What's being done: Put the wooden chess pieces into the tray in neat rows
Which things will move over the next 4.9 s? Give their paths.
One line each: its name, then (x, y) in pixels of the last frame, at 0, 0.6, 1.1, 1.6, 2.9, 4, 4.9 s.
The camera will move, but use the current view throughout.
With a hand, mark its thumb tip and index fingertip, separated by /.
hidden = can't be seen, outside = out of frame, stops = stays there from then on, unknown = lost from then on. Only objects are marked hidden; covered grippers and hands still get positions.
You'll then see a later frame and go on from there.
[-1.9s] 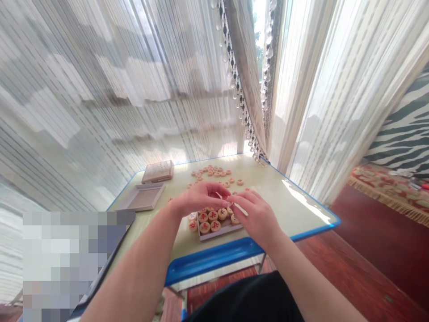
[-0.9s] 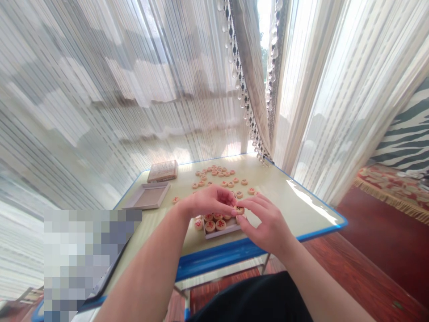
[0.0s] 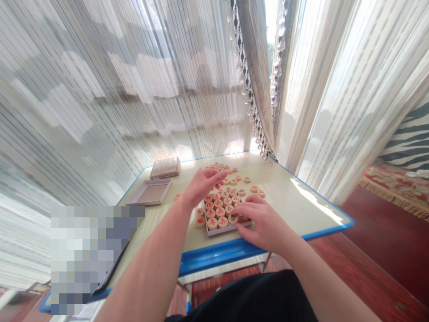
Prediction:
left hand: (227, 174)/(224, 183) (228, 178)/(223, 186) (228, 179)/(222, 187) (227, 180)/(221, 188) (231, 207)/(229, 192) (228, 205)/(230, 190) (226, 192)/(225, 187)
right hand: (239, 224)/(232, 217) (239, 227)/(236, 229) (235, 233)/(233, 228) (236, 233)/(233, 231) (237, 217)/(234, 208) (235, 219)/(234, 211) (235, 219)/(233, 206)

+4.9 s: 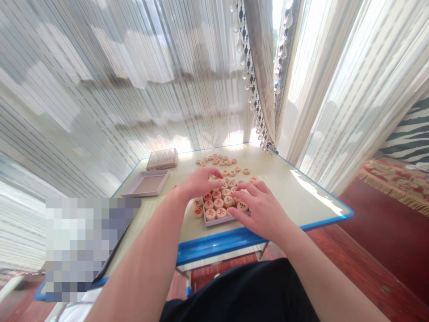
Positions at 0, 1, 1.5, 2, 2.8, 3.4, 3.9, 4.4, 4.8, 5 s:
left hand: (223, 184)/(222, 179) (209, 173)/(213, 173) (216, 179)/(224, 182) (217, 182)/(231, 183) (212, 185)/(229, 186) (212, 184)/(230, 183) (214, 188)/(233, 194) stops
right hand: (233, 210)/(231, 197) (239, 173)/(232, 174) (236, 184)/(230, 184) (240, 180)/(233, 184) (241, 182)/(233, 185) (240, 181)/(236, 186) (243, 188)/(240, 193) (242, 187)/(244, 192) (242, 187)/(238, 191) (242, 186)/(238, 190)

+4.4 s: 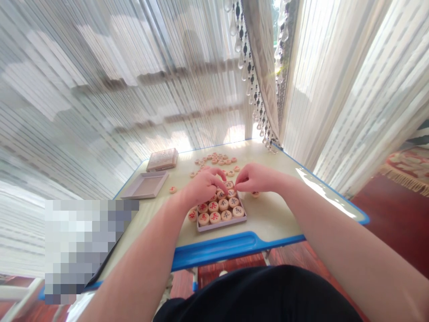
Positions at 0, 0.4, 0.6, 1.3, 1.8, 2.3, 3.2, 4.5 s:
left hand: (211, 189)/(230, 195) (211, 189)/(229, 194) (211, 188)/(230, 194) (210, 182)/(225, 184) (209, 177)/(219, 177) (207, 173)/(216, 172) (205, 173)/(215, 171) (204, 176)/(213, 172)
right hand: (239, 189)/(242, 195) (240, 189)/(236, 193) (240, 189)/(236, 193) (238, 180)/(237, 186) (240, 173)/(233, 173) (232, 173)/(224, 175) (236, 175)/(236, 174) (239, 172)/(235, 167)

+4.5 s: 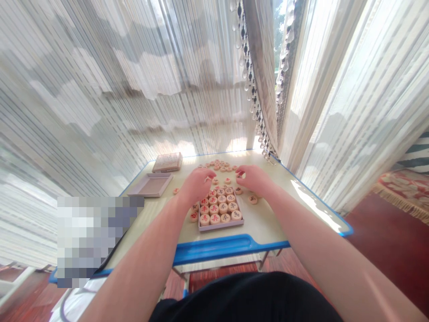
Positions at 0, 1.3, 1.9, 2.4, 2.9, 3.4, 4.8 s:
left hand: (207, 180)/(215, 177) (203, 207)/(210, 205) (202, 211)/(212, 212) (201, 213)/(213, 214) (212, 224)/(226, 220) (230, 232)/(230, 210) (188, 198)/(194, 197)
right hand: (239, 179)/(235, 174) (225, 221)/(222, 222) (225, 220)/(222, 223) (229, 218)/(225, 219) (233, 218)/(227, 221) (240, 206)/(235, 203) (242, 203)/(237, 201)

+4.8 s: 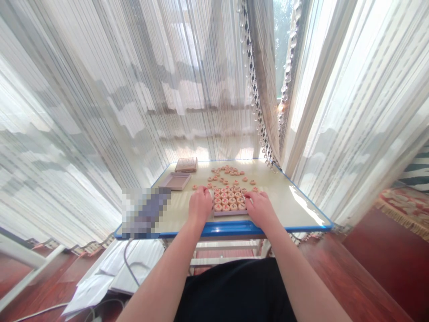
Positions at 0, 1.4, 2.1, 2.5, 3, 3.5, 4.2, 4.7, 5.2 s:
empty shallow cardboard tray: (176, 182) (176, 182) (176, 182) (176, 182) (176, 182) (173, 187) (181, 179) (178, 173) (181, 177)
left hand: (206, 190)/(209, 191) (201, 190)/(203, 188) (134, 184)/(123, 175) (122, 185)/(131, 178) (133, 173)/(156, 172) (155, 173)/(170, 179) (172, 174)/(175, 173) (151, 169)/(168, 172) (167, 175)/(171, 174)
right hand: (247, 198)/(243, 197) (246, 197)/(243, 197) (203, 180)/(196, 172) (176, 181)/(180, 176) (186, 184)/(188, 180) (178, 190)/(181, 186) (178, 194)/(181, 186) (174, 187)/(178, 187) (186, 183)/(194, 176)

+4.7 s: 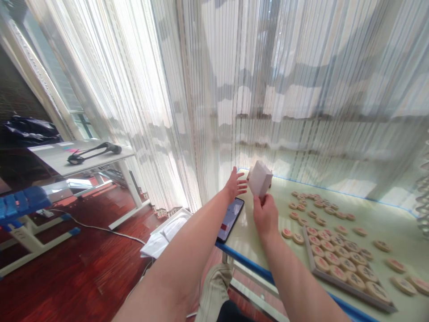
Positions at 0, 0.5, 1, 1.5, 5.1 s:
empty shallow cardboard tray: (260, 180) (260, 185) (253, 192) (283, 196) (295, 209)
printed chess box lid: (262, 173) (262, 173) (262, 173) hidden (253, 175)
left hand: (234, 167)/(245, 173) (247, 178)/(250, 178) (244, 183)/(243, 181) unknown
right hand: (256, 195)/(257, 196) (269, 195)/(275, 189) (261, 192)/(263, 194) (272, 198)/(297, 195) (283, 200)/(271, 197)

